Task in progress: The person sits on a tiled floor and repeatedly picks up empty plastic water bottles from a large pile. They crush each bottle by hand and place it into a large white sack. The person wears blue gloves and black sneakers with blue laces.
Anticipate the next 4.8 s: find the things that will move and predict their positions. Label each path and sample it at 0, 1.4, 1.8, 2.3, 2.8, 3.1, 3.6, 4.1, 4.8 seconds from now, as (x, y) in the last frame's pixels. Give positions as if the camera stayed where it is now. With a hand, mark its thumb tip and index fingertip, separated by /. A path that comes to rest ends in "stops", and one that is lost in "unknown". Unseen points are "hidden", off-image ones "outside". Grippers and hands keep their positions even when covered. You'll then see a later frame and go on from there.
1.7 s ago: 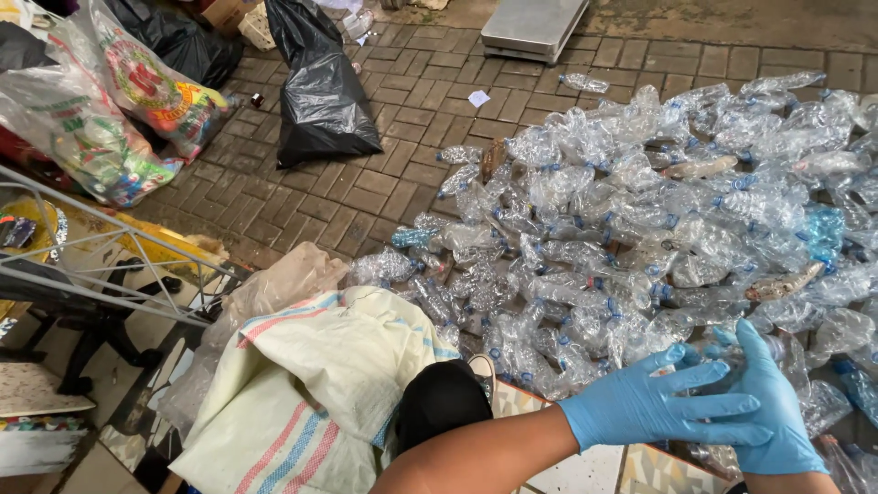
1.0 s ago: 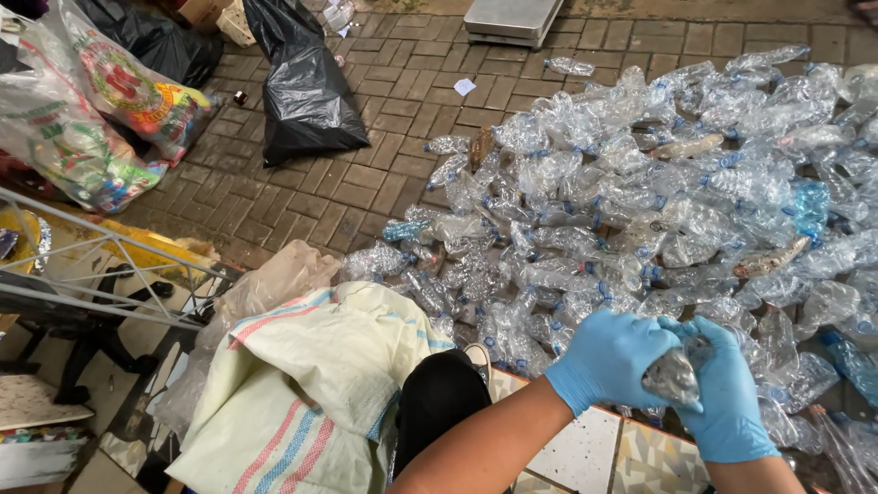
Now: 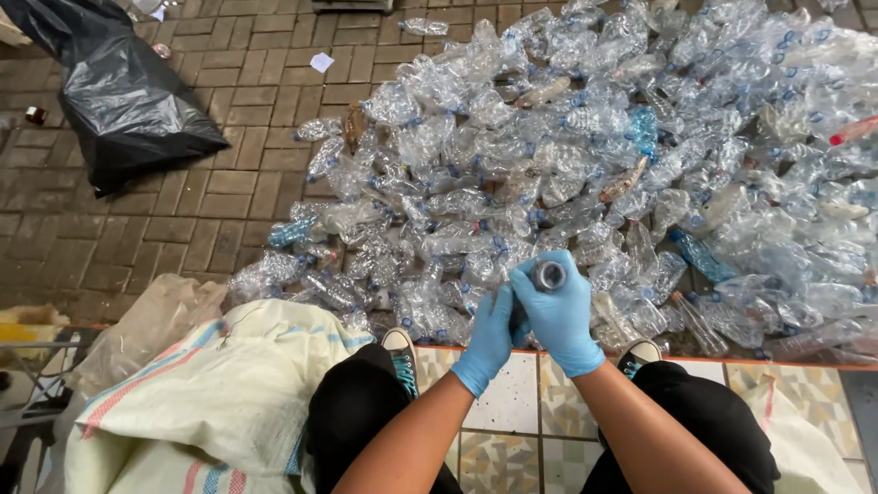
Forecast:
clear crumpled plastic bottle: (536, 294) outside hidden hidden hidden hidden hidden hidden hidden
pale yellow sack with red stripe: (803, 442) (803, 442) outside outside outside outside outside stops
left hand: (512, 286)/(524, 308) (538, 349)/(532, 288) (518, 365)/(512, 308) (490, 359)/(481, 310) (500, 355)/(494, 303) (518, 361)/(509, 303) (502, 333)/(492, 285) (487, 311)/(473, 268) (495, 366)/(498, 301)
right hand: (514, 276)/(531, 267) outside outside outside outside outside (766, 299)/(788, 271) (594, 280)/(607, 264) (558, 317)/(562, 316)

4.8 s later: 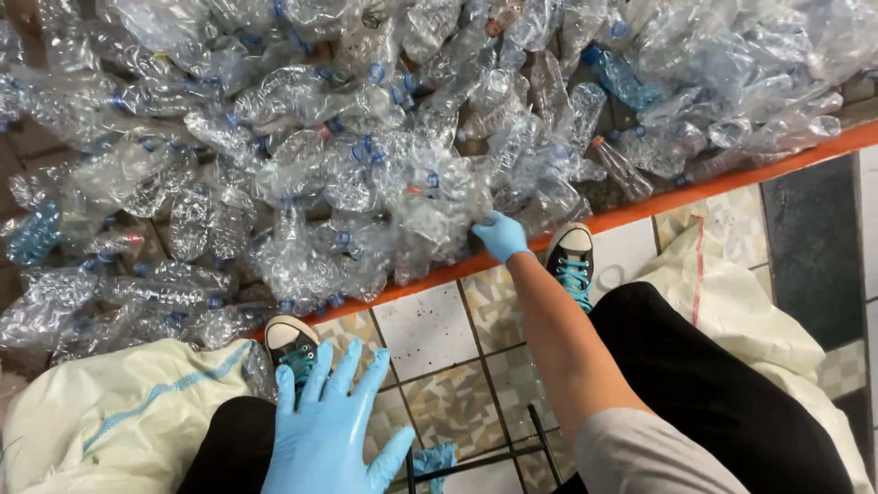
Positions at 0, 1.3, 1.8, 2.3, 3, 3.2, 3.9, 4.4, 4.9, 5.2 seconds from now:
clear grimy plastic bottle: (469, 220) (442, 388) outside (397, 423) (393, 448) outside (384, 464) (368, 412) outside outside
left hand: (411, 427)/(382, 350) (409, 341)/(405, 344) (312, 448)/(334, 470) (421, 400)/(348, 396) (380, 403)/(334, 434) (345, 427)/(307, 451) (401, 472)/(394, 455) (380, 458)/(380, 459) outside outside
right hand: (474, 229)/(478, 219) (428, 398)/(437, 374) outside/(372, 440) (357, 462)/(367, 429) outside/(383, 428) outside/(380, 472) (361, 481)/(391, 450) (400, 405)/(393, 364) outside/(341, 490) outside/(397, 493)

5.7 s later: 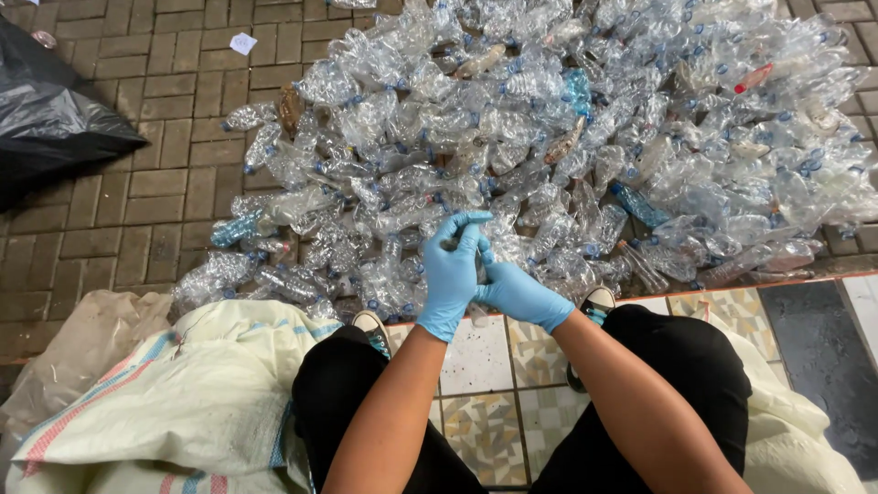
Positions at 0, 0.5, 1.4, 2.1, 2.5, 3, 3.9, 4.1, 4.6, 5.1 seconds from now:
clear grimy plastic bottle: (480, 269) (477, 256) outside hidden hidden hidden hidden hidden hidden hidden
pale yellow sack with red stripe: (782, 432) (782, 432) (782, 432) (738, 444) (718, 427) (720, 430) (707, 414) (741, 412) (739, 421) outside
left hand: (480, 225)/(488, 216) (471, 220)/(477, 212) (503, 315)/(506, 276) (486, 330)/(479, 303) (478, 331)/(468, 310) (489, 332)/(481, 304) outside outside/(820, 492) (763, 380)/(787, 371) outside
right hand: (459, 296)/(470, 282) (487, 277)/(484, 273) (820, 390)/(838, 397) outside (796, 468)/(796, 472) (811, 488)/(795, 490) (778, 478)/(771, 479) (799, 475)/(791, 474) outside outside

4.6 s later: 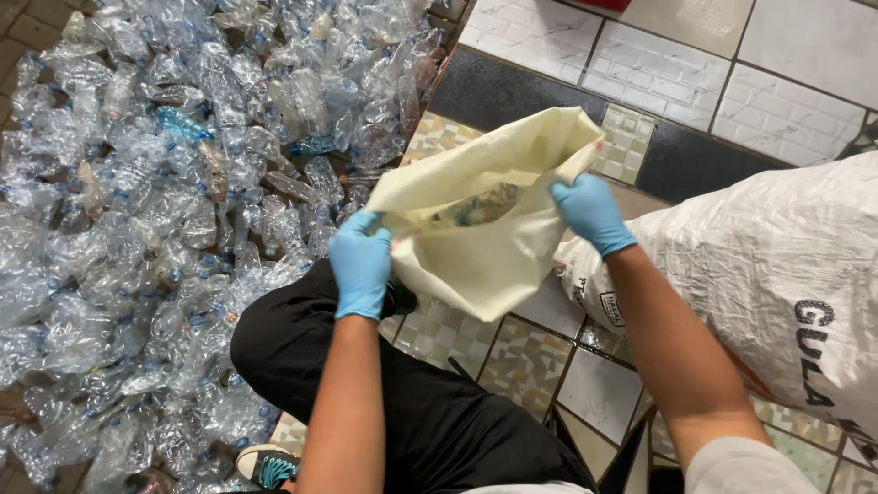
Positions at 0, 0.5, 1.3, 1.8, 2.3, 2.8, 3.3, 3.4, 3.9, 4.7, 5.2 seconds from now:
clear plastic bottle with blue neck: hidden hidden hidden hidden hidden (263, 275) (274, 259) (279, 267) (228, 285) (30, 466) (56, 453)
pale yellow sack with red stripe: (480, 220) (482, 186) (530, 243) (231, 293) stops
left hand: (381, 234)/(387, 210) (229, 216)/(216, 141) (424, 292)/(424, 248) (348, 315)/(328, 250) (83, 418)/(38, 390) (51, 424)/outside (240, 431)/(168, 395) (238, 426)/(151, 392) (167, 416)/(141, 389) (5, 449)/outside outside
right hand: (553, 191)/(560, 194) (797, 31)/(759, 43) (649, 187)/(665, 176) (596, 142)/(635, 74) (173, 165)/(117, 116) (239, 262)/(234, 243) (276, 286)/(285, 273) (287, 295)/(298, 289) (237, 306)/(240, 303) (76, 441)/(52, 421) (140, 433)/(134, 411)

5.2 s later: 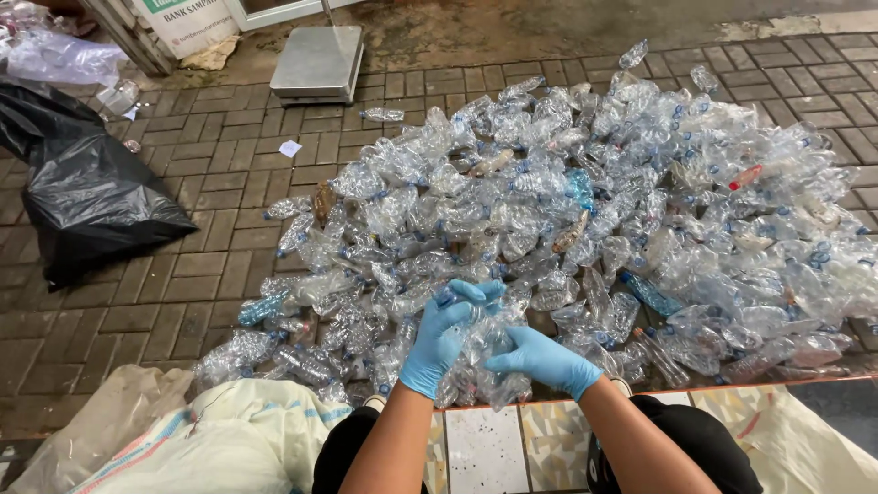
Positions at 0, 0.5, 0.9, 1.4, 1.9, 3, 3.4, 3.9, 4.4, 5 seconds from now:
clear plastic bottle with blue neck: (483, 336) (479, 344) (474, 317) (476, 326) (464, 334) (480, 320) (464, 342) (486, 379) (483, 331) (458, 358)
left hand: (475, 300)/(481, 290) (479, 297)/(470, 313) (472, 292)/(474, 278) (480, 284)/(476, 291) (465, 287)/(466, 273) (492, 299)/(485, 290) (464, 296)/(467, 289) (493, 327)/(499, 332) (495, 301)/(487, 314) (465, 312)/(459, 316)
right hand: (483, 366)/(480, 343) (463, 371)/(487, 366) (461, 351)/(481, 315) (461, 373)/(456, 357) (444, 381)/(463, 328) (492, 355)/(493, 356) (474, 349)/(466, 335) (515, 420)/(491, 429) (484, 373)/(492, 381) (473, 357)/(445, 365)

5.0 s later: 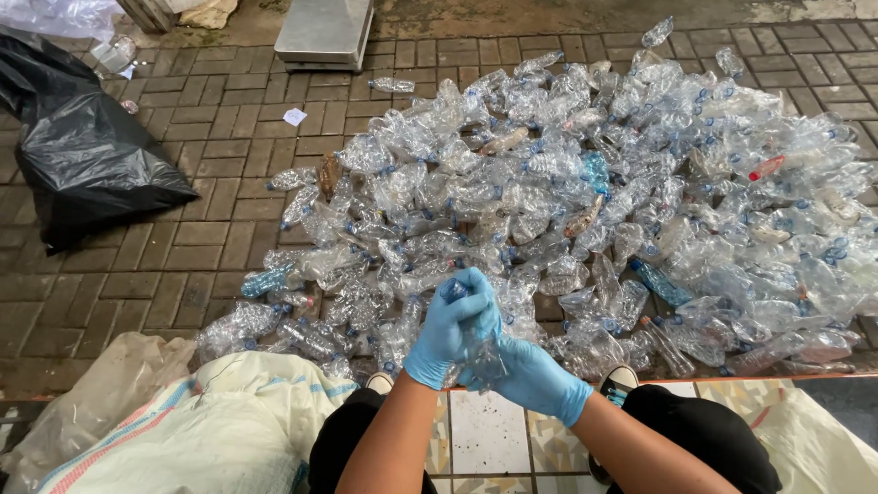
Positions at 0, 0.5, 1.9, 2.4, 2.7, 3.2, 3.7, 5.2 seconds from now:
clear plastic bottle with blue neck: (479, 346) (488, 354) (579, 266) outside outside outside outside outside
pale yellow sack with red stripe: (816, 446) (816, 446) (816, 446) (816, 446) (816, 446) outside outside outside
left hand: (490, 299)/(483, 303) (502, 310)/(500, 323) (477, 268)/(490, 245) (507, 308)/(501, 278) (511, 332)/(491, 299) (571, 336)/(558, 295) outside outside
right hand: (490, 344)/(460, 351) (491, 396)/(490, 408) (538, 294)/(568, 285) outside outside (841, 471)/(835, 470) outside outside

